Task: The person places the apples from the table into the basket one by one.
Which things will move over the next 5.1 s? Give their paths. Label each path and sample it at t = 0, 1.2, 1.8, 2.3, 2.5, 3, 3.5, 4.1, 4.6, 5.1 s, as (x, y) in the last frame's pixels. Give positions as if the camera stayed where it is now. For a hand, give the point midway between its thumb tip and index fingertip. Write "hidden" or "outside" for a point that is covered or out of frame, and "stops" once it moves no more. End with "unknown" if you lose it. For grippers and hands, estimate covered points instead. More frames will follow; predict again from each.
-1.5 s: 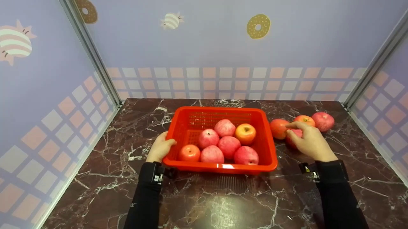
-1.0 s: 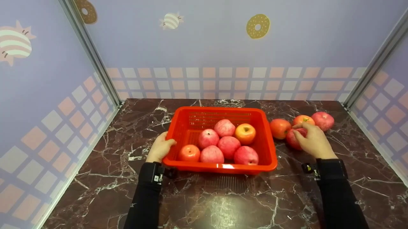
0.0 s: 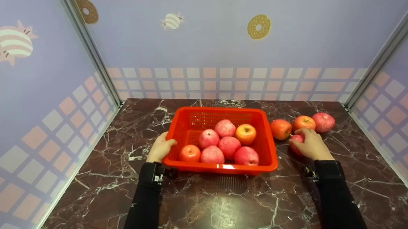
pinkish-red apple: (298, 144) (300, 145) (300, 144) (300, 143) (300, 142) (300, 141) (298, 138) (296, 135) (293, 134) (288, 134)
right hand: (290, 134) (293, 135) (292, 134) (292, 133) (292, 133) (291, 131) (290, 129) (288, 127) (285, 126) (279, 127)

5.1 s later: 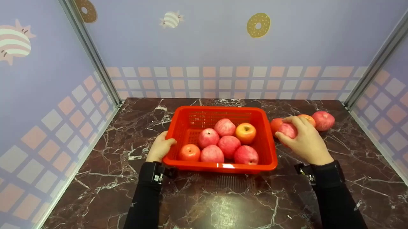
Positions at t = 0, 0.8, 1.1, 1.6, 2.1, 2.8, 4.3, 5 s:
pinkish-red apple: (288, 133) (272, 137) (267, 139) (254, 143) (238, 151) (229, 152) (222, 143) (200, 121)
right hand: (278, 126) (263, 132) (257, 132) (245, 137) (229, 146) (224, 146) (216, 139) (194, 119)

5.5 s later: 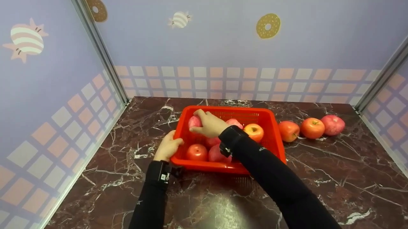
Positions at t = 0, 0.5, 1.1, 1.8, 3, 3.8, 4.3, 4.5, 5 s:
pinkish-red apple: (196, 124) (197, 135) stops
large pink apple: (333, 125) (333, 125) (333, 125) (333, 125) (333, 125) (333, 125) (331, 125) (333, 128) (336, 134)
right hand: (190, 120) (196, 127) (203, 122) (211, 116) (280, 97) (324, 109) (327, 116) (330, 118) (332, 122)

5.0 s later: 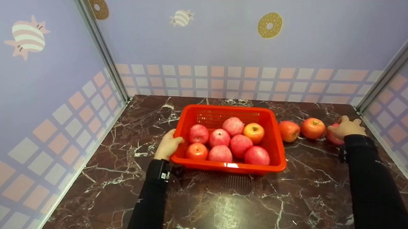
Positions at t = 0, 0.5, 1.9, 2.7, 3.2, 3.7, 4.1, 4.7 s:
large pink apple: (336, 134) (338, 139) (339, 139) (336, 134) (330, 131) (326, 134) (325, 133) (314, 129)
right hand: (333, 123) (332, 128) (333, 128) (332, 121) (327, 118) (323, 121) (321, 120) (311, 114)

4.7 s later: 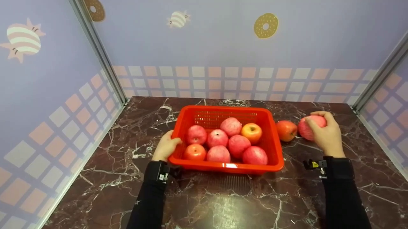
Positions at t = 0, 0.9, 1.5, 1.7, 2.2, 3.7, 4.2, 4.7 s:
large pink apple: (311, 128) (287, 131) (258, 142) (249, 147) (241, 152) (235, 153) stops
right hand: (308, 114) (279, 118) (249, 133) (239, 140) (231, 146) stops

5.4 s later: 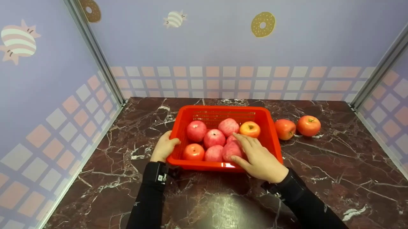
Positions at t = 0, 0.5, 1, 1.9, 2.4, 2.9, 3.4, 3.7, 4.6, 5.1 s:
right hand: (229, 143) (234, 140) (240, 137) (260, 122) (279, 113) (283, 115) (279, 123) (279, 125) (279, 129) (280, 130)

